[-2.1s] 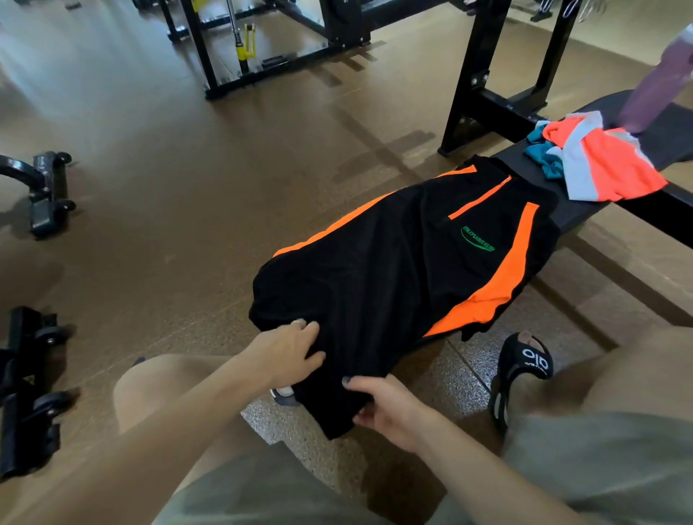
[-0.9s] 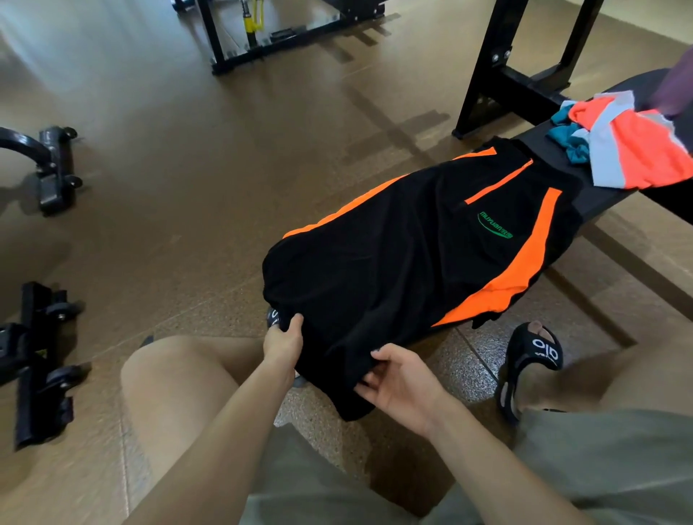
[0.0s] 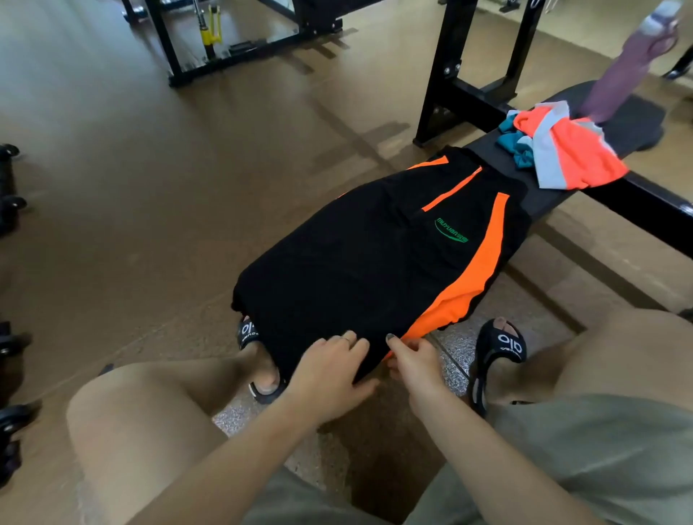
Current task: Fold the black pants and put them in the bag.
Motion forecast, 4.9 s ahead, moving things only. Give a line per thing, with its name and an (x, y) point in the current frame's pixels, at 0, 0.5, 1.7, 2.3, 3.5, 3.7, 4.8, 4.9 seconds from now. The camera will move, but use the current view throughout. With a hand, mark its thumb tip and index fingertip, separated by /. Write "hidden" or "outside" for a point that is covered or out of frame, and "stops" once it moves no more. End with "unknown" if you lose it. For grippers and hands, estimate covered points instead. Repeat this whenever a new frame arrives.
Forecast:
black garment with orange stripes: (374, 265) (382, 262) (401, 257) (427, 236) (429, 239) (427, 241) (417, 246) (418, 250)
left hand: (377, 374)/(368, 351) (366, 370)/(362, 344) (437, 234)/(433, 202) (477, 178)/(473, 156) (602, 272)/(555, 257) (555, 248)/(533, 247) (429, 231)/(432, 230) (428, 230)/(431, 230)
right hand: (388, 335)/(391, 341) (399, 353)/(403, 350) (474, 223)/(483, 203) (498, 199)/(505, 182) (537, 233)/(548, 231) (527, 229)/(536, 227) (497, 217)/(502, 194) (484, 221)/(481, 200)

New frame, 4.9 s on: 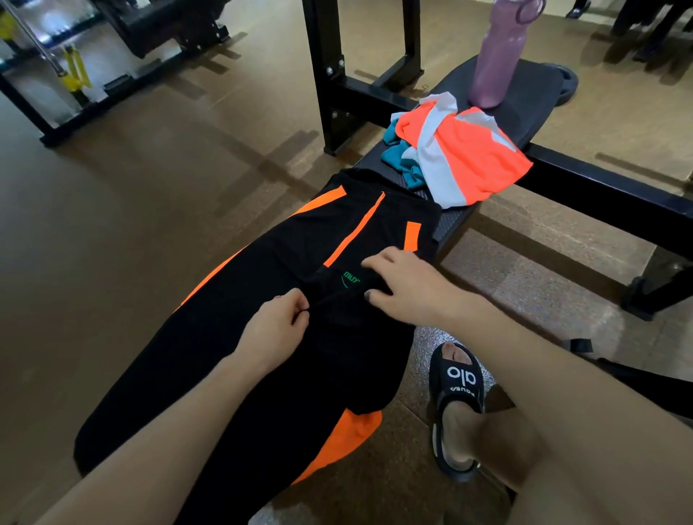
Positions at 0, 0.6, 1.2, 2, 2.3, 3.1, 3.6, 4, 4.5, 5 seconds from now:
black garment with orange stripes: (292, 346) (302, 323) (315, 298) (286, 309) (299, 315) (290, 337) (280, 348) (270, 357) (244, 378) (220, 408)
left hand: (306, 310)/(308, 310) (265, 229)/(265, 211) (317, 195)/(317, 195) (246, 215)/(252, 215) (269, 272)/(274, 263) (242, 319)/(249, 293) (136, 405)/(109, 384) (96, 444)/(113, 465) (81, 486)/(91, 487) (13, 495)/(4, 505)
right hand: (365, 289)/(361, 256) (318, 254)/(312, 227) (315, 214)/(325, 194) (316, 214)/(327, 192) (317, 216)/(331, 197) (274, 306)/(258, 276) (221, 400)/(212, 380) outside outside outside

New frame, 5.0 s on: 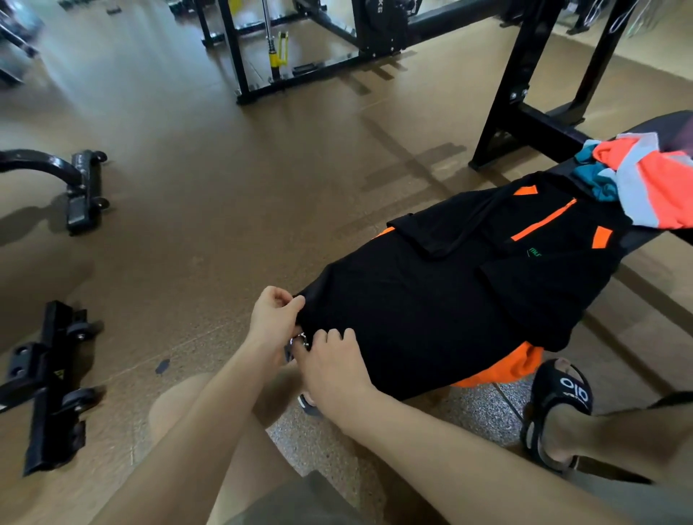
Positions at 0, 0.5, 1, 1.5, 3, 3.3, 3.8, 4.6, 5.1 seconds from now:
black garment with orange stripes: (455, 292) (476, 288) (503, 277) (516, 260) (523, 250) (518, 253) (517, 251) (522, 244) (480, 154)
left hand: (298, 298)/(293, 301) (338, 293)/(357, 280) (396, 229)/(419, 214) (470, 159)/(498, 147) (535, 165)/(537, 166) (534, 167)/(547, 155) (469, 247)/(433, 232) (454, 200)/(449, 201) (405, 181)/(405, 183)
right hand: (313, 373)/(302, 336) (385, 315)/(383, 306) (539, 302)/(536, 289) (594, 242)/(583, 244) (623, 211)/(626, 222) (629, 218)/(636, 216) (564, 199)/(585, 186) (580, 169)/(588, 171) (561, 138)/(566, 129)

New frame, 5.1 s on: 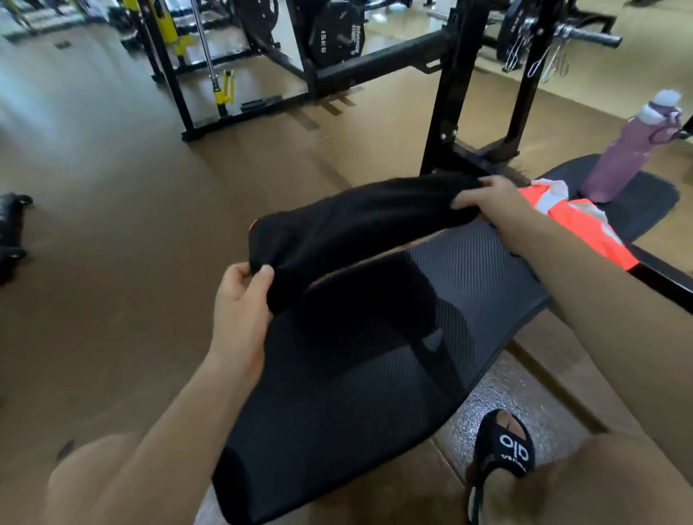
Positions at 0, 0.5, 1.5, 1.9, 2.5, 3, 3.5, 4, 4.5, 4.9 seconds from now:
black garment with orange stripes: (363, 227) (377, 356) (375, 358) (380, 362) (374, 370) (406, 381) (399, 394) (407, 387) (411, 380) (406, 382)
left hand: (269, 268)/(273, 268) (329, 428)/(320, 430) (319, 409)/(291, 391) (288, 345)/(263, 338) (290, 335)/(291, 319) (335, 420)/(353, 408) (362, 434)/(349, 427) (343, 381)/(340, 384) (361, 462)/(363, 455) (362, 450)/(351, 441)
right hand: (447, 207)/(461, 192) (459, 329)/(488, 321) (473, 323)/(476, 297) (411, 293)/(417, 263) (411, 275)/(402, 258) (492, 324)/(474, 318) (458, 372)/(433, 352) (362, 447)/(372, 407) (380, 412)/(383, 408) (430, 358)/(456, 345)

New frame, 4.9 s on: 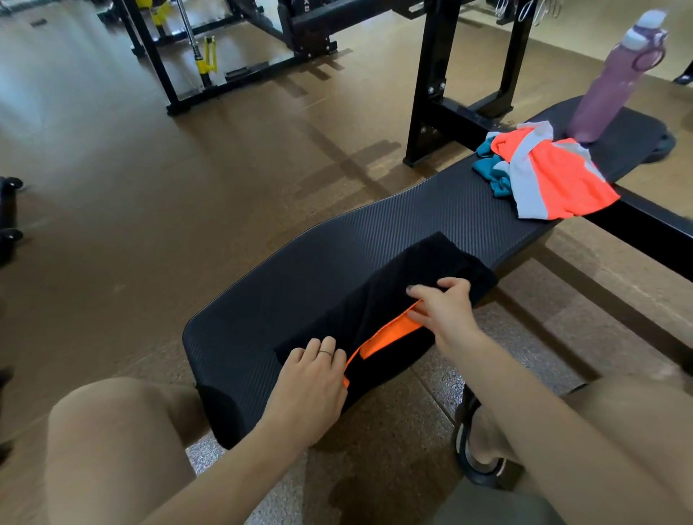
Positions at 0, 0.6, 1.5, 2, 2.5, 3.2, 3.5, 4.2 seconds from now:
black garment with orange stripes: (384, 314) (383, 316) (385, 325) (390, 319) (381, 325) (390, 310) (421, 301) (418, 299)
left hand: (344, 376)/(333, 370) (343, 378)/(338, 374) (366, 387)/(336, 375) (364, 377)/(361, 336) (313, 338)/(284, 316) (349, 314)/(318, 293) (420, 281)/(378, 251) (408, 287)/(360, 285)
right hand: (408, 290)/(433, 279) (419, 285)/(434, 265) (461, 300)/(465, 290) (364, 336)/(351, 302) (374, 323)/(367, 289) (370, 332)/(353, 299) (428, 262)/(403, 267) (455, 282)/(455, 257)

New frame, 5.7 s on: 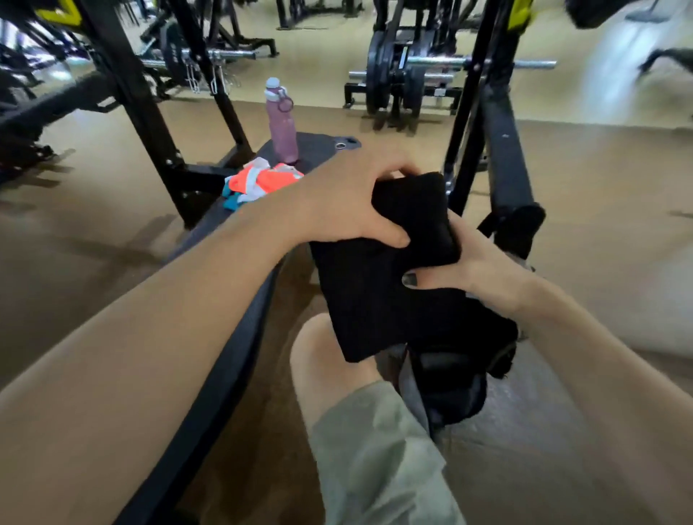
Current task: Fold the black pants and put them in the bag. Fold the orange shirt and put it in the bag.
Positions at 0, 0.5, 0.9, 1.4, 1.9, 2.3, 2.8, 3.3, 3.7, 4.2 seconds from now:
black garment with orange stripes: (395, 271) (472, 378) (459, 375) (454, 365) (450, 363) (461, 350) hidden hidden hidden hidden
orange shirt with gray and teal trim: (260, 182) (260, 182) (260, 182) (260, 182) (260, 182) (260, 182) (260, 182) (260, 182) (265, 202) (213, 293)
left hand: (407, 240)/(418, 186) (478, 334)/(461, 354) (455, 371)/(439, 359) (439, 354)/(423, 334) (438, 371)/(431, 348) (414, 350)/(410, 334) (288, 264)/(285, 241) (260, 297)/(241, 268) (257, 297)/(241, 269) (193, 323)/(178, 327)
right hand: (403, 283)/(401, 218) (482, 372)/(475, 351) (459, 371)/(458, 367) (455, 351)/(471, 351) (458, 359)/(471, 344) (438, 373)/(437, 369) (327, 256)/(326, 245) (256, 229)/(259, 214) (255, 244)/(264, 244) (196, 377)/(191, 382)

